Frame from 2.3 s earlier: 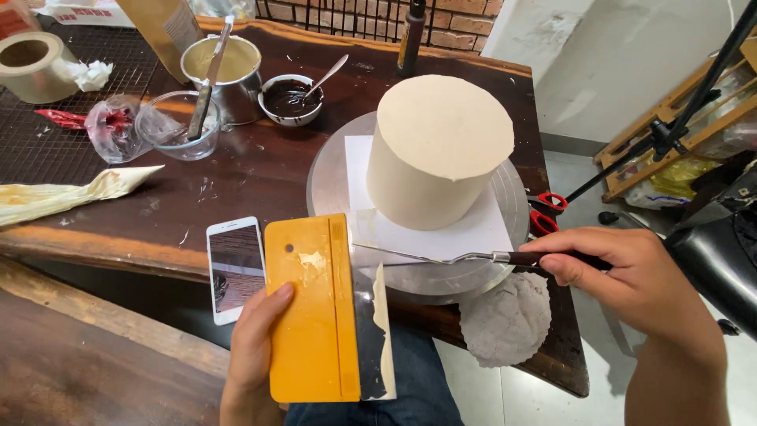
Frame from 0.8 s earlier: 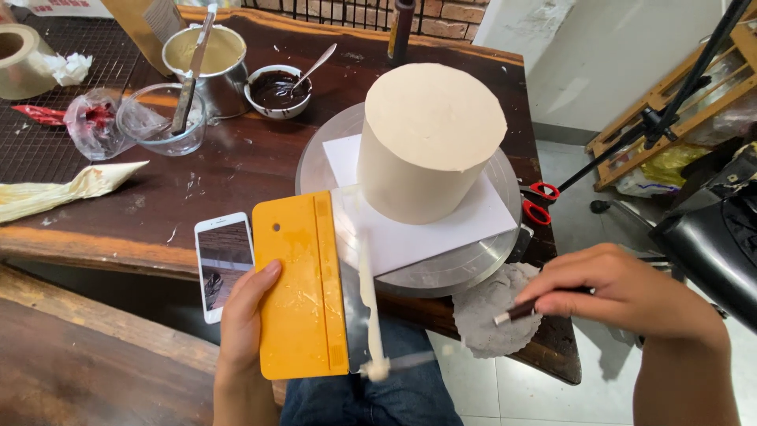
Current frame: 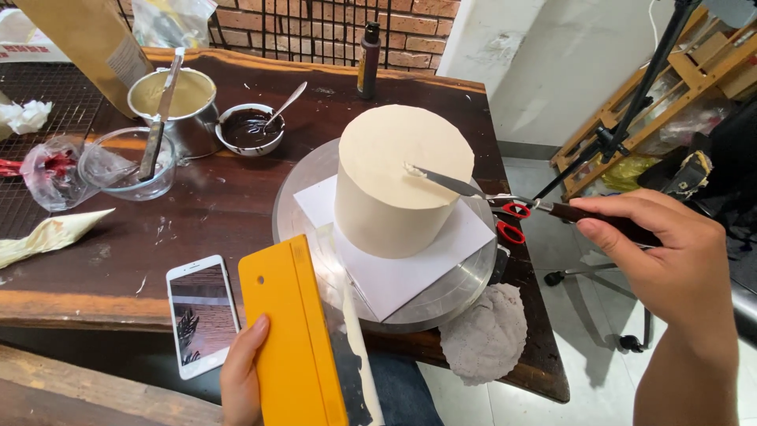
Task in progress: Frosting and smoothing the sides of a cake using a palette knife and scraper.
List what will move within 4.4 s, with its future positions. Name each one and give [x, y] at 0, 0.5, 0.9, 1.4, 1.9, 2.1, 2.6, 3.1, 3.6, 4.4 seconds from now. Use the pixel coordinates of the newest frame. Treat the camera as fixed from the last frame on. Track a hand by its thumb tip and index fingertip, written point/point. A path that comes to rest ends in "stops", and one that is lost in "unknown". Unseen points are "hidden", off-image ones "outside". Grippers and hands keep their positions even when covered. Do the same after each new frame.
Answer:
yellow cake scraper: [305, 337] [304, 332] [302, 331] [303, 332] [305, 335] [307, 338] [299, 336] [290, 340] [341, 358] [473, 394]
offset palette knife with dark handle: [529, 204] [527, 194] [514, 203] [533, 161] [563, 174] [572, 197] [611, 254] [524, 306] [502, 295] [502, 295]
left hand: [258, 325]/[284, 313] [258, 327]/[283, 313] [258, 328]/[281, 318] [260, 331]/[283, 322] [260, 331]/[284, 320] [259, 333]/[284, 322] [251, 338]/[273, 326] [244, 352]/[263, 333] [321, 394]/[334, 364] [431, 397]/[421, 385]
right hand: [582, 227]/[583, 203] [576, 216]/[582, 189] [568, 224]/[568, 197] [578, 182]/[583, 158] [619, 210]/[627, 186] [626, 235]/[641, 208] [636, 295]/[649, 276] [532, 336]/[532, 313] [503, 355]/[488, 335] [453, 399]/[469, 380]

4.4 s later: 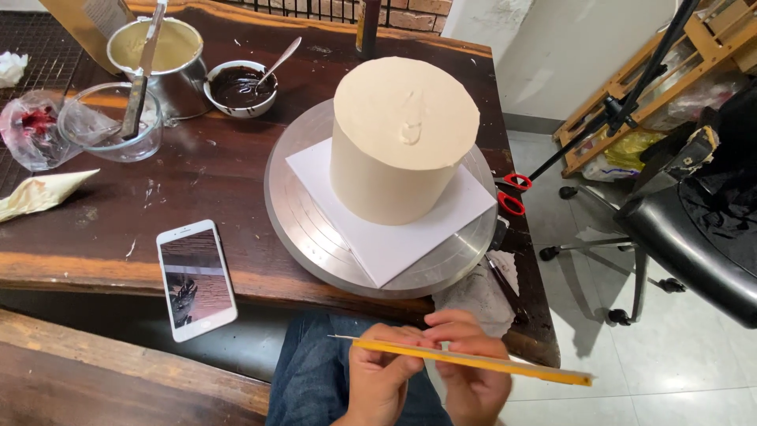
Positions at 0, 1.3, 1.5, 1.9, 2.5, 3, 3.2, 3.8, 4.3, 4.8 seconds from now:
yellow cake scraper: [461, 359] [469, 202] [475, 203] [486, 204] [493, 199] [499, 200] [499, 201] [503, 204] [508, 205] [510, 204]
left hand: [420, 362]/[411, 350] [377, 312]/[390, 310] [367, 311]/[380, 307] [300, 285]/[306, 266] [271, 288]/[251, 235] [270, 286]/[259, 232] [273, 285]/[259, 237] [286, 279]/[281, 235] stops
right hand: [441, 363]/[458, 345] [464, 241]/[476, 232] [470, 240]/[481, 228] [480, 239]/[492, 227] [487, 232]/[501, 217] [494, 233]/[508, 216] [495, 233]/[509, 214] [499, 236]/[514, 218] stops

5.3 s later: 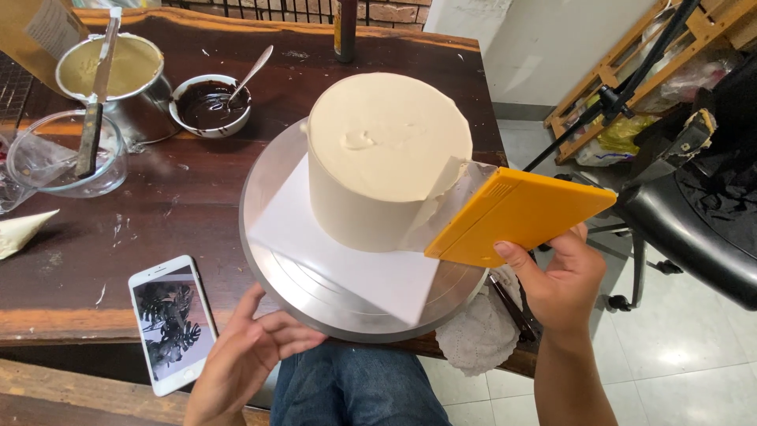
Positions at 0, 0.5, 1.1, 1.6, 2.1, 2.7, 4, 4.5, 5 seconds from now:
left hand: [257, 322]/[265, 271] [257, 323]/[257, 259] [217, 314]/[219, 252] [208, 309]/[212, 252] [204, 313]/[200, 252] [251, 317]/[253, 259] [203, 304]/[207, 250] [201, 305]/[202, 249] [217, 308]/[210, 248]

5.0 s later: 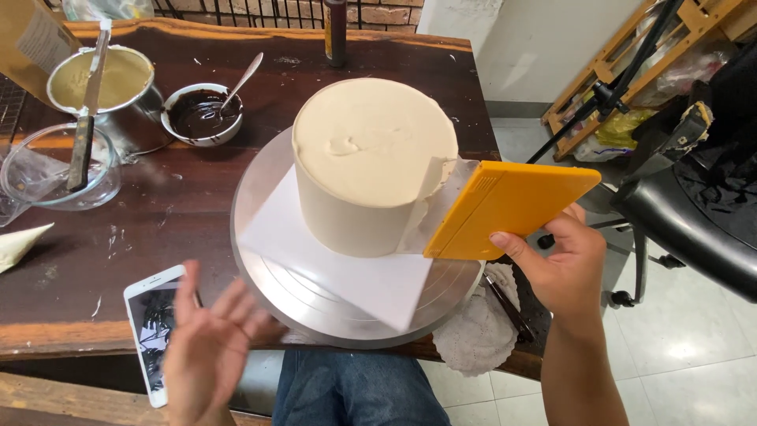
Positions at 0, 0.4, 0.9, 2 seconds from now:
yellow cake scraper: [497, 209] [498, 206] [498, 209] [550, 199]
left hand: [212, 315]/[205, 255] [196, 319]/[189, 259] [199, 317]/[195, 260] [211, 313]/[219, 261]
right hand: [495, 240]/[512, 222] [497, 239]/[513, 219] [498, 241]/[514, 221] [548, 239]/[565, 208]

